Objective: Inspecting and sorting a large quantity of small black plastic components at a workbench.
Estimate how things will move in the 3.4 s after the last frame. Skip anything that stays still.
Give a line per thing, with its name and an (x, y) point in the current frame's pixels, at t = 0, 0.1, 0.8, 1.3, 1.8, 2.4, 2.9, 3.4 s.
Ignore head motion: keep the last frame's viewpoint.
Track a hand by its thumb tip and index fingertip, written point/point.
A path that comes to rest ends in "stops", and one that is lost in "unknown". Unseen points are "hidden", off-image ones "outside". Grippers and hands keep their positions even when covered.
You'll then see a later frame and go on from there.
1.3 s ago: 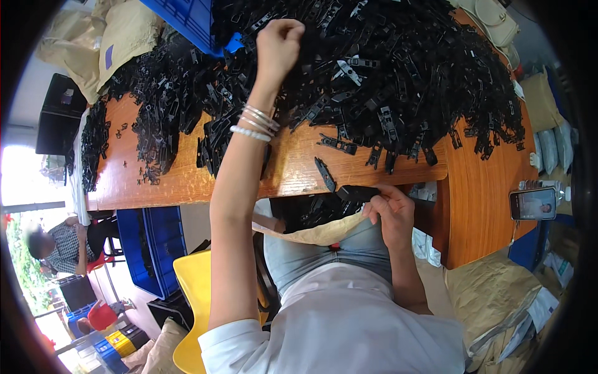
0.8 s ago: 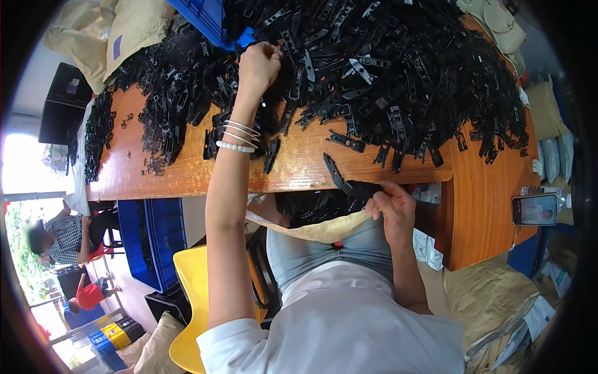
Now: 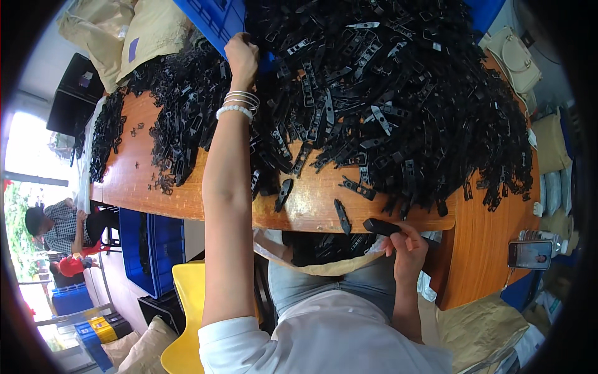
black plastic clip piece: (382, 227) (384, 226) (380, 223) (379, 220) (377, 218) (347, 224) (349, 236) (342, 241)
black plastic clip piece: hidden hidden hidden hidden (282, 59) (343, 207) (345, 220) (338, 233)
blue plastic crate: (220, 22) (220, 22) (227, 36) (227, 36) (227, 36) (227, 36) (227, 36) hidden
left hand: (249, 39)/(249, 35) (253, 39)/(253, 35) (271, 42)/(269, 36) (293, 97)/(312, 77) (289, 63)/(276, 55) (319, 225)/(334, 197) (334, 244)/(342, 212) (329, 255)/(332, 230)
right hand: (394, 233)/(392, 223) (395, 232)/(394, 221) (392, 229)/(389, 220) (391, 227)/(389, 218) (390, 224)/(388, 216) (367, 232)/(371, 215) (365, 241)/(368, 226) (369, 238)/(368, 218)

